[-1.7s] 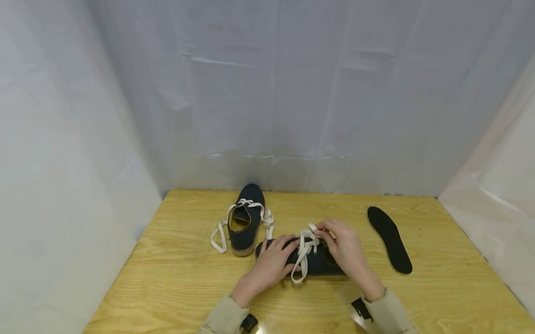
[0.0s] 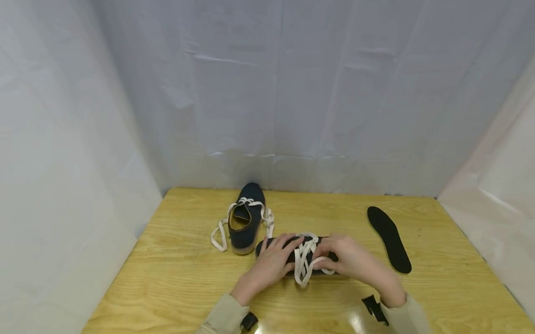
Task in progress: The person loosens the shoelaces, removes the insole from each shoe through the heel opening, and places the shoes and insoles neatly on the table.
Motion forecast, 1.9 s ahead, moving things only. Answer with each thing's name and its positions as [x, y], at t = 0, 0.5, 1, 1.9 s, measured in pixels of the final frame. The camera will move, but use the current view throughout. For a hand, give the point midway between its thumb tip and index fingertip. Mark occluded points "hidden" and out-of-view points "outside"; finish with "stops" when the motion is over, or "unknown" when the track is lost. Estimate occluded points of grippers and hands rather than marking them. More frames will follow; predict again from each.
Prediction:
right hand: [304, 261] [309, 236] [308, 228] unknown

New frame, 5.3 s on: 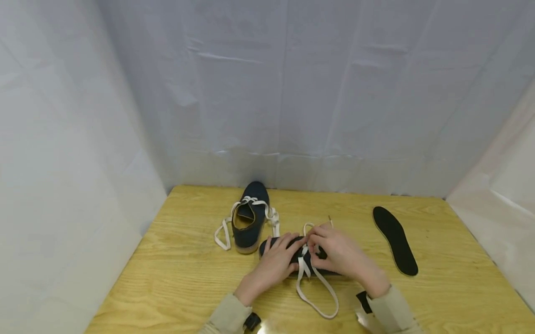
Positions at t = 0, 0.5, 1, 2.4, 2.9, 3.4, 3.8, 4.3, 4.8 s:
right hand: [303, 250] [307, 244] [307, 246] [306, 246] [305, 246] [303, 243] [307, 237] [313, 223] [308, 233]

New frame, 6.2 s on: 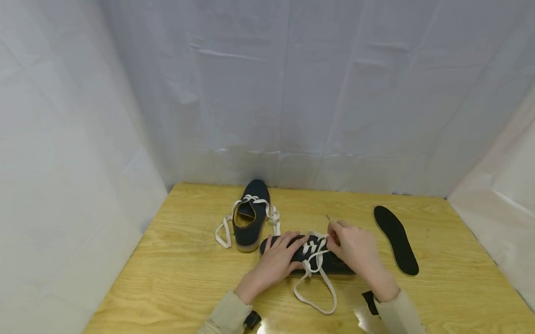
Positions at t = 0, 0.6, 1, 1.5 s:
right hand: [321, 235] [311, 223] [306, 230] unknown

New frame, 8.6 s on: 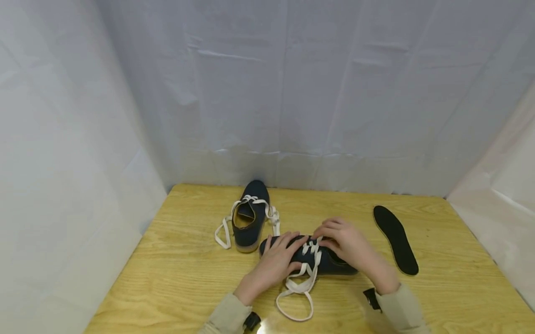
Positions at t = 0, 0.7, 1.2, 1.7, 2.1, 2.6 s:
right hand: [308, 238] [319, 217] [325, 217] [308, 240] [309, 235] unknown

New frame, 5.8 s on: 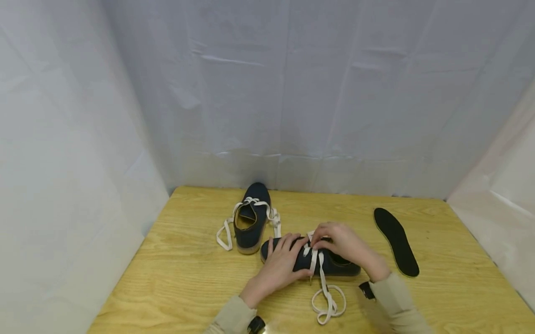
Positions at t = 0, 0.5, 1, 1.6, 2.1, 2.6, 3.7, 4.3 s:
right hand: [304, 244] [306, 241] [323, 212] [326, 218] [323, 222] [324, 231] [329, 250] [329, 251]

